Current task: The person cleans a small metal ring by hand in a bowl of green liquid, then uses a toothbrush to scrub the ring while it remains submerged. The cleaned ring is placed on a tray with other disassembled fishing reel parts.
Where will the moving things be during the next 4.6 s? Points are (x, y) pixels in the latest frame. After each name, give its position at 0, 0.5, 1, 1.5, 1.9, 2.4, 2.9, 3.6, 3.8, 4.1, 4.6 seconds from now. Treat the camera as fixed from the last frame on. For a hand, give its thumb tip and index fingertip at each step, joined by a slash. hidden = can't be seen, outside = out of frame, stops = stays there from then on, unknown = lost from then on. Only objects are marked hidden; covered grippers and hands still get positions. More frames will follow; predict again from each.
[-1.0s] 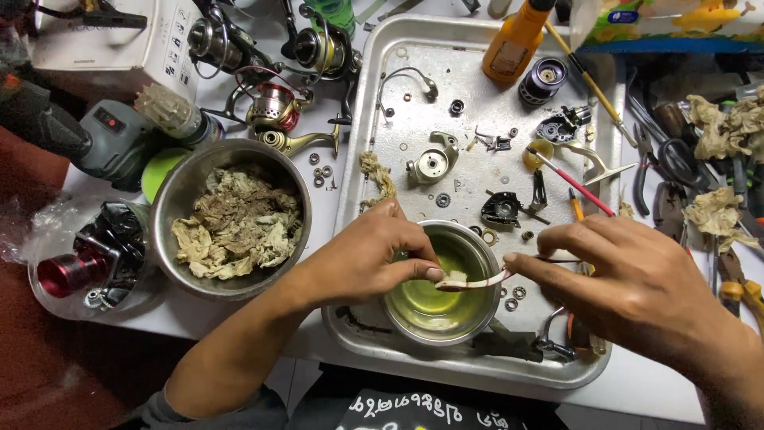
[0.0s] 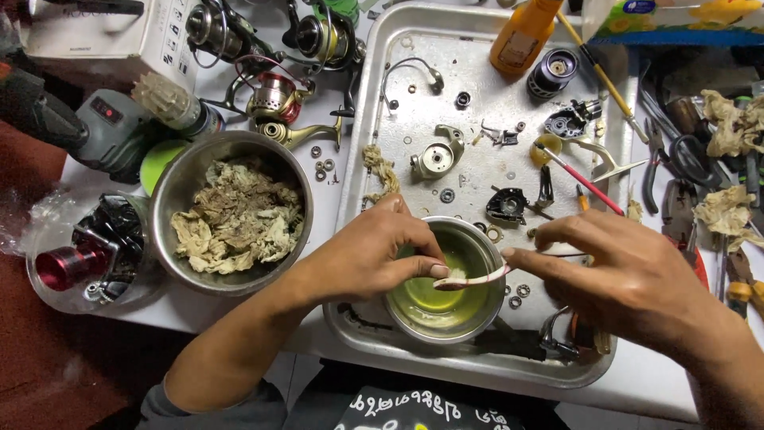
red and white toothbrush: (506, 270) (500, 278) (505, 284) (511, 266) (502, 273) (501, 281) (505, 269) (503, 264) (500, 272) (494, 285) (505, 269)
left hand: (445, 276)/(440, 271) (440, 264)/(437, 265) (444, 269)/(437, 268) (444, 272)/(442, 268) (445, 271)/(440, 270) (438, 261)/(433, 257) (442, 266)/(437, 266) (443, 269)/(440, 269) (439, 260)/(433, 257) (437, 258)/(431, 255) (441, 266)/(436, 266)
right hand: (545, 270)/(511, 255) (536, 297)/(503, 266) (563, 290)/(515, 271) (549, 271)/(516, 252) (542, 271)/(501, 257) (543, 296)/(507, 269) (540, 278)/(508, 251) (537, 267)/(504, 248) (539, 272)/(498, 258) (531, 298)/(492, 273) (540, 277)/(506, 255)

